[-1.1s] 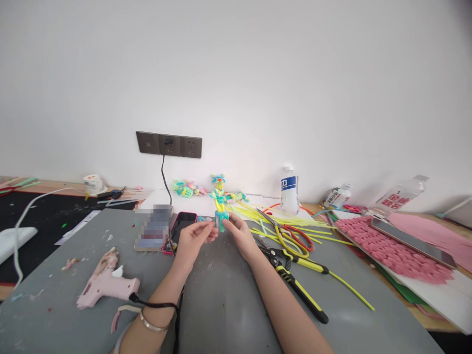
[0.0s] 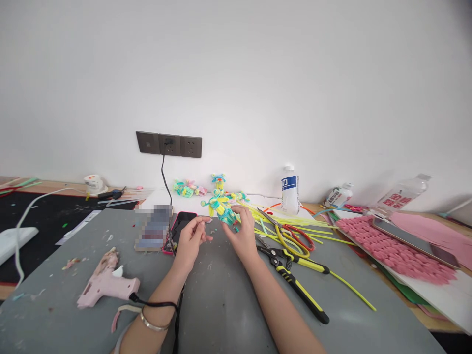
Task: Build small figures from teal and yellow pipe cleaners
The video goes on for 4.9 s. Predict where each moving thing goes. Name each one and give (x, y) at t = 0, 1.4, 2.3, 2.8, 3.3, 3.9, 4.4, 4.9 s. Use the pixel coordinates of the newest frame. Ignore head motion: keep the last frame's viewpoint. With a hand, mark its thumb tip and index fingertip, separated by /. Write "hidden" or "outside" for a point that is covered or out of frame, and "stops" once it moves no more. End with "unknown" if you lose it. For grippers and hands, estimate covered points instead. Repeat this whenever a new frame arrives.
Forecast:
teal and yellow pipe cleaner figure: (224, 210) (227, 206) (221, 235) stops
left hand: (207, 221)/(210, 220) (221, 232)/(220, 228) (214, 225)/(208, 227) (219, 230)/(217, 231) (220, 231)/(219, 229) (214, 224)/(214, 226) stops
right hand: (226, 221)/(229, 213) (226, 219)/(231, 213) (219, 241)/(224, 237) (224, 230)/(223, 231) (226, 231)/(223, 236) (247, 219)/(243, 231) (241, 223)/(241, 232) (230, 217)/(235, 226)

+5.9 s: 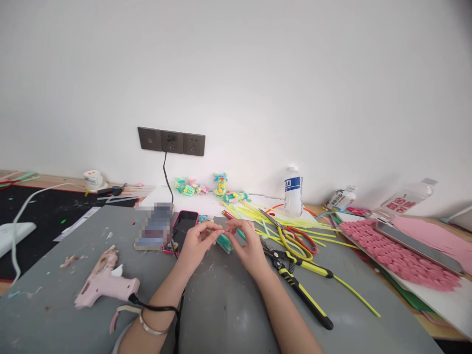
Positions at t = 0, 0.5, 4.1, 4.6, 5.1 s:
black and yellow pliers: (294, 272) (294, 272) hidden (251, 307) (251, 296)
left hand: (222, 230)/(221, 231) (221, 231)/(220, 234) (232, 251)/(223, 254) (232, 255)/(223, 255) (230, 241)/(225, 247)

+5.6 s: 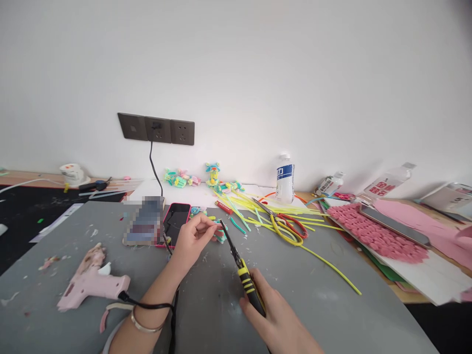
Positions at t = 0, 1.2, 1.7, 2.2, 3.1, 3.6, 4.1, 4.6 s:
black and yellow pliers: (244, 273) (238, 274) (244, 273) (243, 271) (258, 261) (248, 265) (247, 270) (249, 275)
left hand: (217, 226)/(213, 231) (218, 226)/(215, 238) (220, 226)/(215, 240) (221, 226)/(218, 239) (218, 223)/(218, 234) (220, 228)/(220, 234) (220, 232)/(218, 243) (223, 235)/(217, 245)
right hand: (244, 296)/(243, 296) (238, 293)/(237, 285) (245, 293)/(245, 289) (244, 289)/(243, 288) (261, 285)/(259, 267) (255, 290)/(249, 265) (252, 292)/(247, 276) (255, 300)/(250, 283)

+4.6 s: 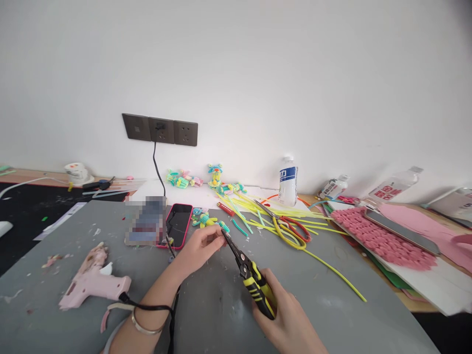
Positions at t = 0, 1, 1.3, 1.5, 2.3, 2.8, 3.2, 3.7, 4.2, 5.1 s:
teal and yellow pipe cleaner figure: (215, 223) (215, 223) (215, 223) (215, 223) (215, 223) (215, 223) (215, 223) (215, 223) (217, 227) (224, 214)
black and yellow pliers: (251, 278) (251, 279) (248, 275) (259, 272) (283, 257) (290, 261) stops
left hand: (225, 237)/(219, 247) (231, 239)/(226, 250) (230, 238)/(225, 251) (230, 237)/(228, 248) (233, 238)/(229, 248) (231, 239)/(229, 251) (221, 225)/(223, 233) (210, 216)/(208, 233) (210, 217)/(209, 233) (224, 230)/(221, 215)
right hand: (257, 304)/(252, 287) (258, 308)/(253, 277) (256, 305)/(250, 278) (262, 298)/(258, 278) (270, 253)/(268, 243) (230, 238)/(229, 241) (268, 225)/(263, 228) (216, 233)/(224, 220) (214, 236)/(222, 215) (227, 225)/(239, 205)

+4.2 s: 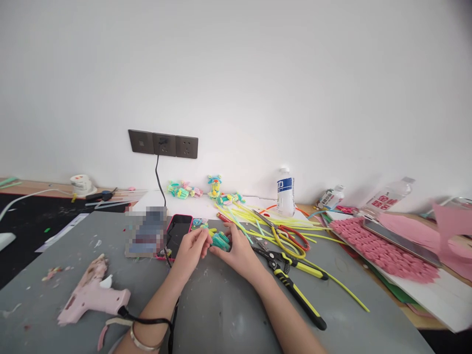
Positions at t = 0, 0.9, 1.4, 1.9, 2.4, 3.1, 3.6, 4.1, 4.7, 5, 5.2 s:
teal and yellow pipe cleaner figure: (216, 238) (219, 226) (213, 234) (211, 235) (211, 232) (207, 228) (200, 227) (204, 225) (208, 226) (208, 223) (201, 220)
pink hot glue gun: (90, 294) (90, 294) (90, 294) (90, 294) (90, 294) (90, 294) (90, 294) (90, 294) (84, 290) (71, 269) (228, 233)
left hand: (210, 228)/(209, 244) (223, 241)/(221, 226) (222, 247)/(220, 227) (221, 247)/(218, 228) (222, 242)/(220, 225) (218, 238)/(217, 226) (213, 232)/(209, 222) (216, 235)/(213, 226) (218, 235)/(216, 228) (215, 232)/(217, 230) (209, 228)/(215, 227)
right hand: (213, 247)/(222, 226) (226, 236)/(237, 216) (224, 244)/(231, 225) (222, 246)/(224, 230) (223, 241)/(220, 231) (223, 244)/(225, 225) (237, 223)/(239, 221) (157, 288)/(155, 276) (82, 315)/(102, 271) (58, 317)/(82, 277) (235, 261)/(215, 267)

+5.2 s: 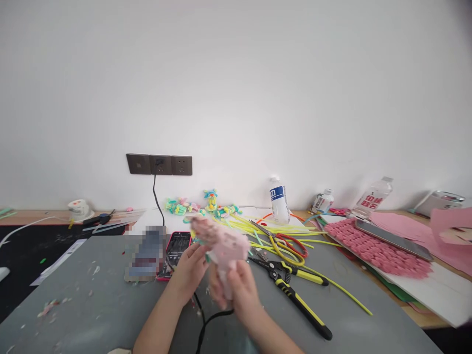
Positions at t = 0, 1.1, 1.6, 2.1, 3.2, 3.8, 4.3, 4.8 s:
teal and yellow pipe cleaner figure: (199, 236) (209, 239) (211, 239) (213, 240) stops
pink hot glue gun: (225, 246) (256, 256) (251, 258) (250, 258) (254, 257) (252, 256) (252, 257) (252, 260)
left hand: (208, 243)/(214, 241) (211, 248)/(216, 245) (215, 251)/(218, 247) (216, 253)/(219, 244) (215, 253)/(221, 251) stops
right hand: (232, 272)/(215, 281) (259, 262)/(238, 262) (252, 266)/(235, 268) (250, 267)/(236, 273) (254, 267)/(237, 267) (252, 266)/(238, 270) (253, 267)/(236, 268) (252, 270)/(237, 276)

